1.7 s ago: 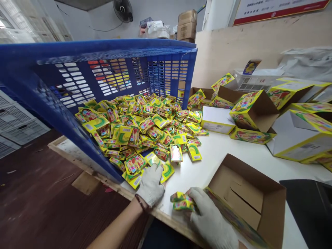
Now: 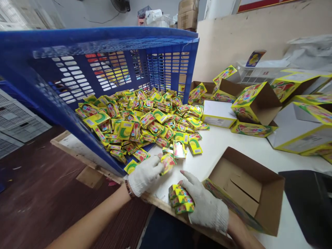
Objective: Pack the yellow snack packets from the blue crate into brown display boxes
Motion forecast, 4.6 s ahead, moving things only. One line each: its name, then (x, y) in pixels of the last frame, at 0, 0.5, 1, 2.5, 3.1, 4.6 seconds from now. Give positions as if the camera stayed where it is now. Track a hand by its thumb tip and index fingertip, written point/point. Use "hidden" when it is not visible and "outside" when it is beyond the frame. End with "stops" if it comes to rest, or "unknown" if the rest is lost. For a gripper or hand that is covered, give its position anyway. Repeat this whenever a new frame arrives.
open brown display box: (245, 190) (245, 190) (245, 190) (245, 190) (245, 190) (226, 197)
stack of yellow snack packets: (181, 199) (174, 192) (246, 180) (225, 185) (217, 202) (211, 192)
left hand: (161, 169)/(164, 167) (168, 172)/(167, 164) (198, 160)/(199, 156) (226, 181)/(229, 172) (214, 198)/(206, 184) outside/(221, 231)
right hand: (186, 211)/(177, 187) (172, 200)/(167, 176) (234, 175)/(227, 165) (236, 169)/(216, 169) unknown

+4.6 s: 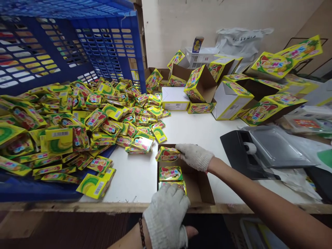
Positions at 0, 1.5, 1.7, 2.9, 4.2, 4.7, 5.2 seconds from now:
open brown display box: (187, 176) (185, 174) (184, 175) (185, 175) (184, 172) (182, 171) (185, 173)
yellow snack packet: (168, 154) (165, 157) (166, 159) (167, 161) (167, 157) stops
left hand: (198, 234)/(187, 207) (197, 235)/(188, 205) (185, 218)/(187, 197) (159, 178)/(157, 165) stops
right hand: (179, 154)/(177, 152) (164, 164)/(164, 163) (171, 160)/(173, 160) (168, 162)/(167, 158) (176, 162)/(175, 159) (178, 194)/(175, 182) (177, 153)/(175, 152)

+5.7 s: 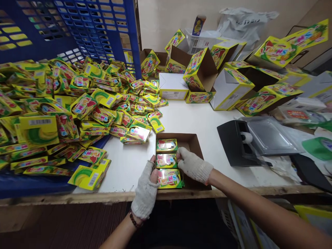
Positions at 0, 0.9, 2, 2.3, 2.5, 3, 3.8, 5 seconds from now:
yellow snack packet: (167, 145) (164, 146) (160, 150) (160, 150) hidden hidden hidden hidden
yellow snack packet: (139, 133) (139, 133) (140, 129) (173, 151) (164, 148) (166, 146) (160, 146) (186, 133)
left hand: (157, 169)/(154, 156) (156, 164)/(152, 151) (153, 135)/(144, 120) (142, 145)/(143, 137) (152, 159)/(151, 148) (154, 162)/(147, 148) (157, 135)/(157, 136) (161, 134)/(166, 133)
right hand: (182, 162)/(178, 158) (176, 161)/(167, 156) (167, 154)/(160, 140) (180, 155)/(176, 148) (174, 161)/(173, 156) (178, 151)/(176, 146) (163, 145)/(166, 146) (188, 131)/(188, 128)

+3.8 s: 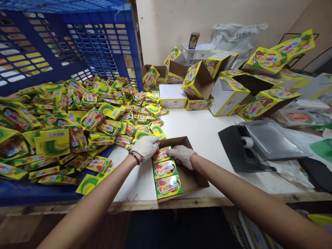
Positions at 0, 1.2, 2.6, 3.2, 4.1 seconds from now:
open brown display box: (178, 168) (186, 166) (181, 173) (182, 167) (182, 172)
stack of yellow snack packets: (167, 180) (167, 180) (167, 186) (177, 185) (175, 189)
yellow snack packet: (162, 154) (185, 140) (174, 161) (175, 157) hidden
left hand: (158, 142)/(159, 144) (163, 141)/(167, 140) (160, 205)/(159, 208) (181, 183)/(176, 184) (171, 186)/(172, 182)
right hand: (165, 152)/(168, 153) (187, 138)/(187, 135) (177, 183)/(182, 185) (177, 161)/(182, 159) unknown

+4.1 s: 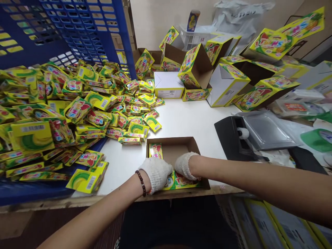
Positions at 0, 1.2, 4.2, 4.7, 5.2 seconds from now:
stack of yellow snack packets: (169, 181) (162, 177) (160, 181) (160, 181) (162, 172)
yellow snack packet: (130, 140) (130, 140) (148, 144) (157, 144) (157, 149)
left hand: (165, 178)/(166, 174) (181, 205)/(169, 193) (149, 140)/(151, 140) (143, 149)/(147, 142) (186, 188)/(168, 176)

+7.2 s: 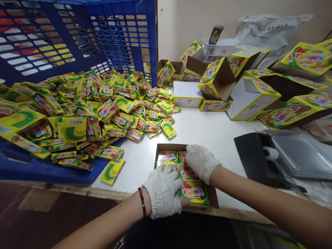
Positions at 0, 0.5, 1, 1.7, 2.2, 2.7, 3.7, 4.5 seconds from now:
open brown display box: (185, 176) (185, 176) (185, 176) (185, 176) (185, 176) (185, 176) (192, 173) (194, 173)
yellow snack packet: (184, 158) (185, 158) (187, 157) (188, 160) (187, 161) (188, 159) hidden (199, 160)
left hand: (191, 201)/(181, 185) (191, 203)/(181, 187) (199, 196)/(187, 184) (198, 197)/(187, 183) (193, 181)/(180, 165) (193, 183)/(180, 165) (199, 171)/(201, 164) (187, 162)/(191, 156)
right hand: (192, 158)/(190, 158) (196, 162)/(191, 161) (197, 155)/(193, 156) (192, 158)/(188, 158) (189, 158)/(185, 155) (190, 162)/(188, 155) (199, 146)/(195, 149) (200, 146)/(195, 148)

